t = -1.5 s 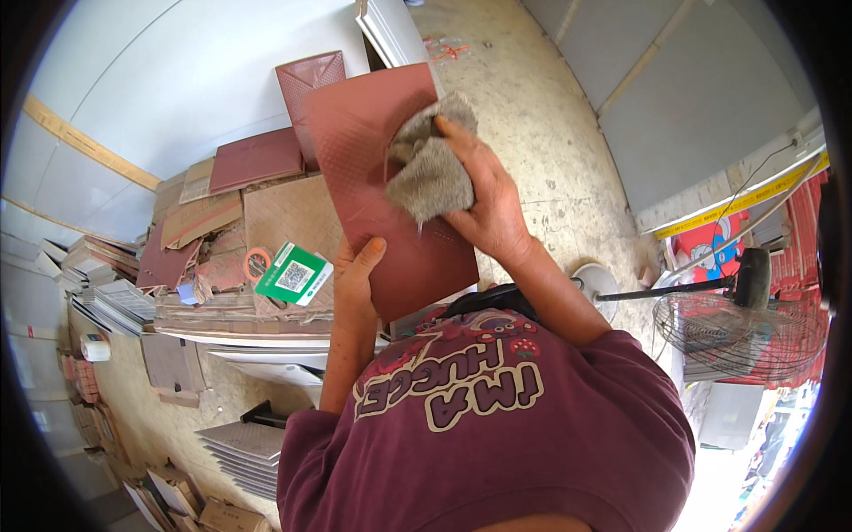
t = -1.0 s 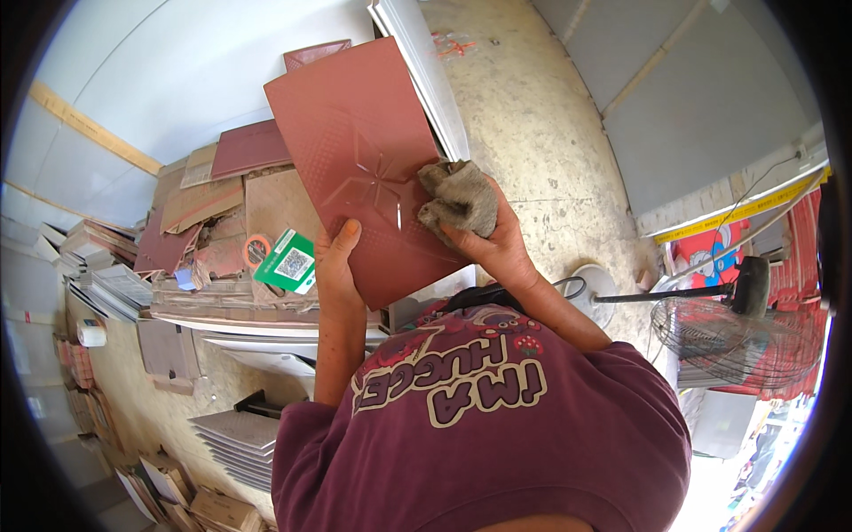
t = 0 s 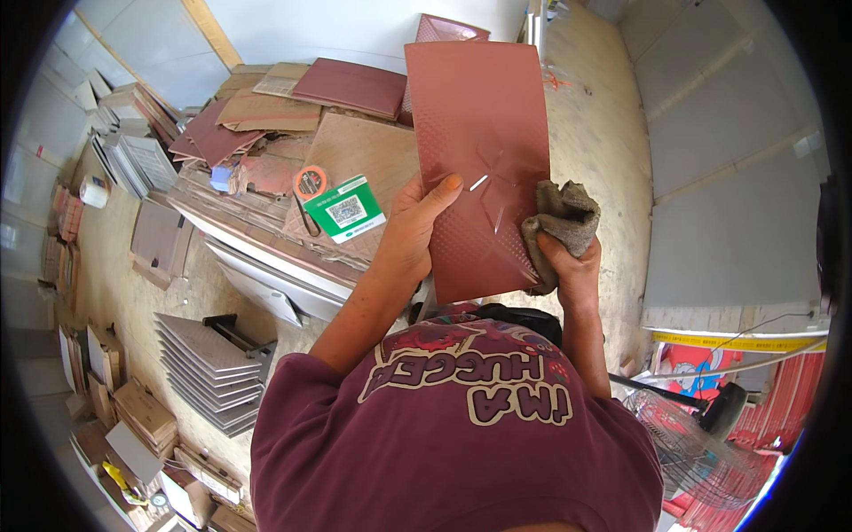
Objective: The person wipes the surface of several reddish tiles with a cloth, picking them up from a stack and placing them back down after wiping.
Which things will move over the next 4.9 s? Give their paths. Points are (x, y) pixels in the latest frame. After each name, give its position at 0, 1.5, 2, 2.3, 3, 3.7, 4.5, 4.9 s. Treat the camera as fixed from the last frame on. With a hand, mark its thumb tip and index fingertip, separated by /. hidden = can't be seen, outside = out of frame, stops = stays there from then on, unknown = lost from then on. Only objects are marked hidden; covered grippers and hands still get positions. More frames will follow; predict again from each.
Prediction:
grey-brown cloth: (562, 223) (410, 192) (409, 193) (409, 193) (412, 195) stops
reddish embossed tile: (482, 173) (268, 106) (288, 93) (306, 82) (326, 84) (335, 85) (347, 84) (347, 85)
left hand: (452, 180)/(462, 161) (218, 117)/(228, 105) (252, 101)/(253, 95) (284, 85)/(285, 81) (312, 87)/(312, 87) (329, 97)/(334, 102) (350, 101)/(350, 109) (348, 101)/(346, 109)
right hand: (538, 236)/(545, 211) (425, 208)/(423, 173) (423, 209)/(423, 173) (425, 208)/(423, 173) (426, 212)/(424, 175) stops

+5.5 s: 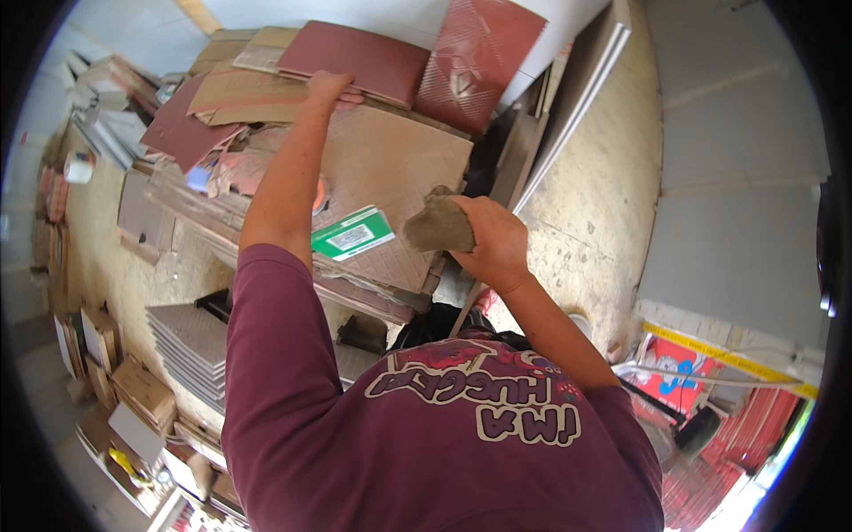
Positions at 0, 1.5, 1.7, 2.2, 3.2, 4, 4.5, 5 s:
grey-brown cloth: (438, 223) (447, 214) (447, 215) (447, 215) (442, 211) (711, 243) (537, 286) (672, 190)
reddish embossed tile: (186, 129) (190, 127) (189, 127) (189, 142) (158, 180) (553, 241) (619, 272) (623, 340)
left hand: (354, 72)/(352, 80) (192, 150)/(202, 148) (187, 157)/(197, 154) (177, 170)/(183, 166) (158, 246)/(154, 221) (390, 273)/(378, 211) (439, 294)/(436, 236) (456, 333)/(458, 283)
right hand: (449, 239)/(451, 199) (456, 228)/(460, 190) (454, 228)/(459, 192) (455, 228)/(460, 193) (453, 223)/(456, 190) (711, 275)/(703, 218) (489, 328)/(529, 293) (648, 220)/(714, 179)

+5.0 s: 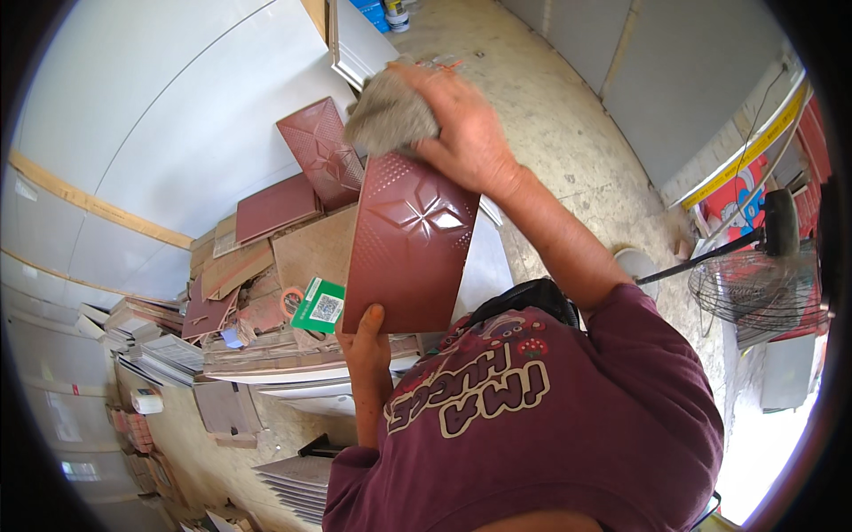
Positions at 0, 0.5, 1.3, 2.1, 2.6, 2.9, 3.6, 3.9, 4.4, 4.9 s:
grey-brown cloth: (391, 113) (396, 144) (393, 133) (393, 168) (368, 204) (371, 246) (389, 234) (395, 221) (436, 207) (453, 217)
reddish embossed tile: (414, 215) (416, 220) (398, 212) (376, 209) (397, 195) (399, 191) (359, 194) (337, 190) (361, 186) (366, 232)
left hand: (374, 309)/(362, 280) (379, 305)/(368, 278) (365, 305)/(350, 273) (356, 304)/(340, 275) (371, 297)/(353, 266) (365, 295)/(343, 265) (349, 280)/(340, 257) (341, 278)/(329, 250) (347, 298)/(356, 254) (324, 251)/(337, 225)
right hand: (413, 140)/(401, 74) (409, 184)/(388, 116) (408, 171)/(397, 107) (420, 207)/(392, 147) (392, 258)/(348, 205) (387, 286)/(339, 242) (422, 282)/(377, 231) (415, 270)/(391, 198) (422, 225)/(419, 190) (453, 244)/(429, 200)

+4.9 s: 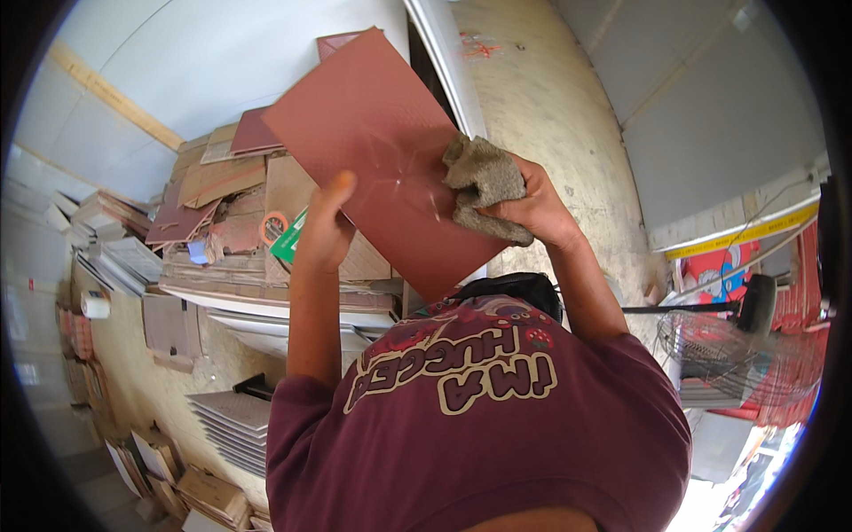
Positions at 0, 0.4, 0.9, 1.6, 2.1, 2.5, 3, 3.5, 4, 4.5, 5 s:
grey-brown cloth: (485, 184) (484, 150) (390, 195) (405, 149) (414, 181) (500, 129) (475, 178) (497, 122) (418, 201) (426, 202) (501, 159)
reddish embossed tile: (390, 170) (383, 176) (361, 165) (350, 165) (308, 165) (311, 164) (311, 165) (330, 163) (334, 167) (325, 161) (311, 168)
left hand: (338, 177)/(357, 155) (353, 191)/(343, 159) (327, 184)/(342, 165) (313, 197)/(334, 169) (271, 200)/(279, 167) (276, 204)/(283, 173) (272, 204)/(277, 175) (295, 195)/(300, 169) (307, 198)/(306, 166) (289, 192)/(294, 162) (287, 196)/(281, 176)
right hand: (478, 211)/(464, 159) (489, 177)/(484, 128) (411, 255)/(371, 189) (417, 197)/(396, 129) (438, 219)/(413, 176) (500, 110)/(499, 92) (458, 172)/(458, 148) (470, 138)/(493, 86) (421, 202)/(407, 165) (426, 215)/(418, 176) (485, 171)/(499, 124)

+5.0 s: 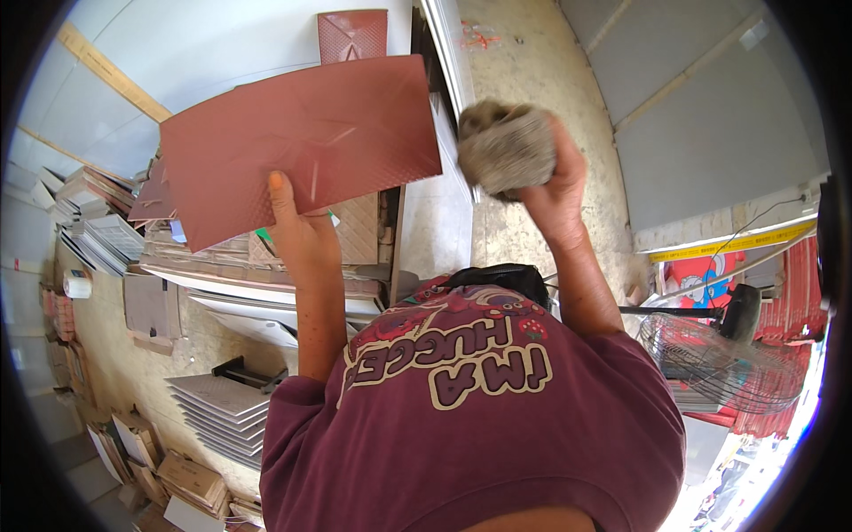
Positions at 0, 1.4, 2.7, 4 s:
grey-brown cloth: (506, 149) (544, 118) (351, 159) (362, 204)
reddish embossed tile: (305, 145) (347, 147) (365, 146) (180, 171)
left hand: (278, 174)/(272, 153) (308, 176)/(319, 149) (363, 175)/(355, 155) (163, 185)/(159, 177)
right hand: (488, 160)/(508, 112) (518, 121)/(542, 84) (367, 192)/(339, 162) (379, 203)/(361, 182)

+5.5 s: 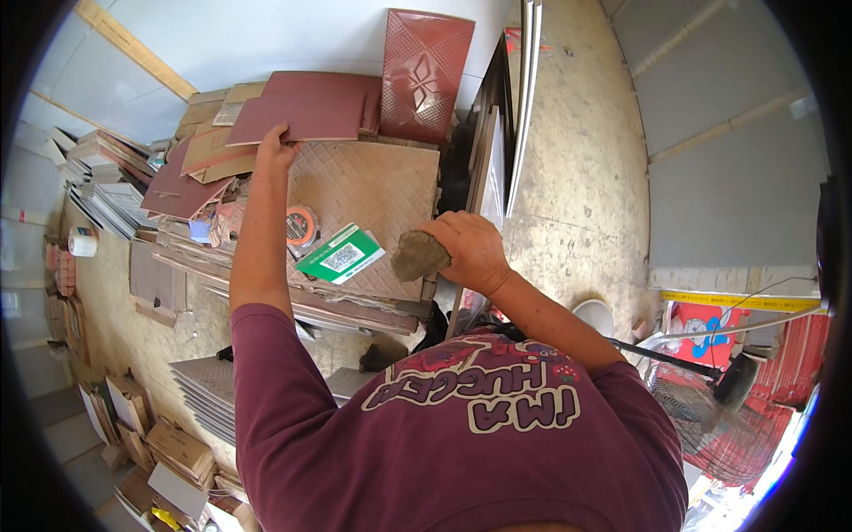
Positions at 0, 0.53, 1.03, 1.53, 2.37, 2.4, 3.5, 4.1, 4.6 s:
reddish embossed tile: (180, 188) (180, 188) (180, 188) (180, 188) (180, 188) (180, 188) (189, 185) (205, 195) (207, 198)
left hand: (284, 122)/(286, 119) (285, 131)/(287, 127) (295, 139)/(302, 141) (301, 122)/(307, 125) (303, 113)/(308, 117) (303, 112)/(308, 116) (203, 198)/(213, 197) (203, 217)/(213, 216) (204, 207)/(206, 205)

